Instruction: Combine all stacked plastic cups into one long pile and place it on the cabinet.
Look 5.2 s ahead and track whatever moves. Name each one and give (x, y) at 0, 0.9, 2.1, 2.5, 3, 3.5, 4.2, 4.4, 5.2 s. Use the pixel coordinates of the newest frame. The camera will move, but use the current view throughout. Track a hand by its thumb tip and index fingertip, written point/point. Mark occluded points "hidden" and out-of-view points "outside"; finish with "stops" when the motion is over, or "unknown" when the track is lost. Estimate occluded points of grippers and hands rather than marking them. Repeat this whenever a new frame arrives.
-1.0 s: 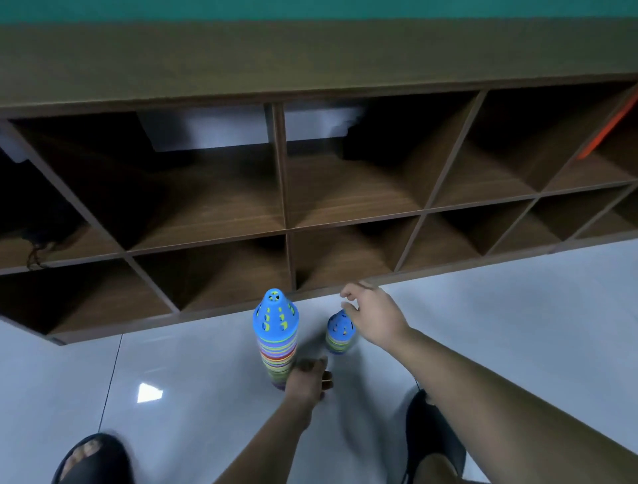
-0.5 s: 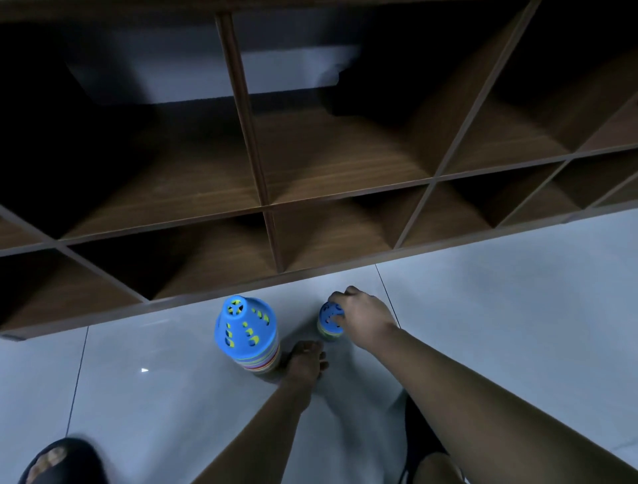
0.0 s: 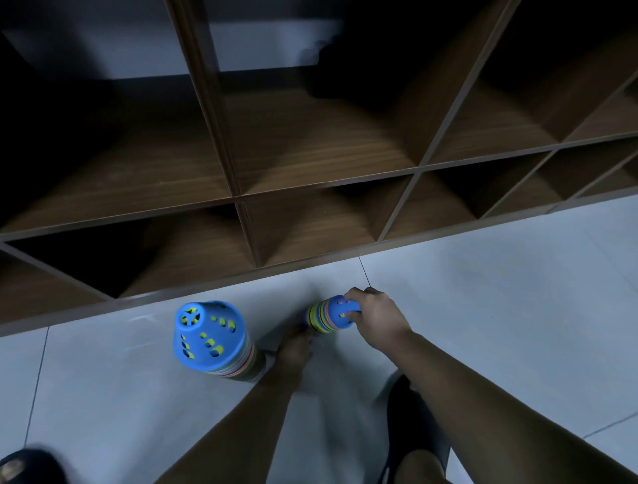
short stack of colorful plastic cups: (330, 314) (362, 278) (155, 341) (176, 338) (302, 227) (321, 211) (361, 213) (366, 213) (437, 50)
tall stack of colorful plastic cups: (218, 342) (218, 342) (218, 342) (236, 358) (271, 308) (282, 301) (300, 300) (301, 301) (243, 224)
left hand: (317, 335)/(318, 330) (320, 309)/(319, 300) (146, 380)/(163, 373) (193, 391)/(201, 389) (230, 363)/(236, 363) (239, 365)/(242, 372) (251, 351)/(256, 353) (249, 361)/(253, 357) (125, 285)/(133, 283)
right hand: (354, 312)/(349, 300) (406, 258)/(406, 222) (83, 316)/(50, 228) (184, 283)/(179, 232) (305, 198)/(314, 159) (321, 183)/(329, 144) (371, 192)/(382, 155) (377, 184)/(392, 158) outside

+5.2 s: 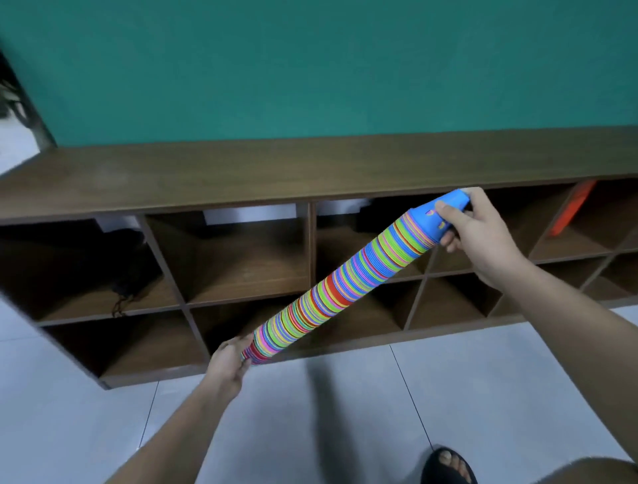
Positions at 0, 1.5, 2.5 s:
short stack of colorful plastic cups: (411, 234) (312, 144) (305, 135)
tall stack of colorful plastic cups: (313, 307) (199, 158) (212, 143)
left hand: (251, 337)/(250, 338) (120, 153)/(101, 144) (166, 151)/(139, 128)
right hand: (439, 204)/(446, 205) (338, 130)/(339, 144) (313, 144)/(329, 124)

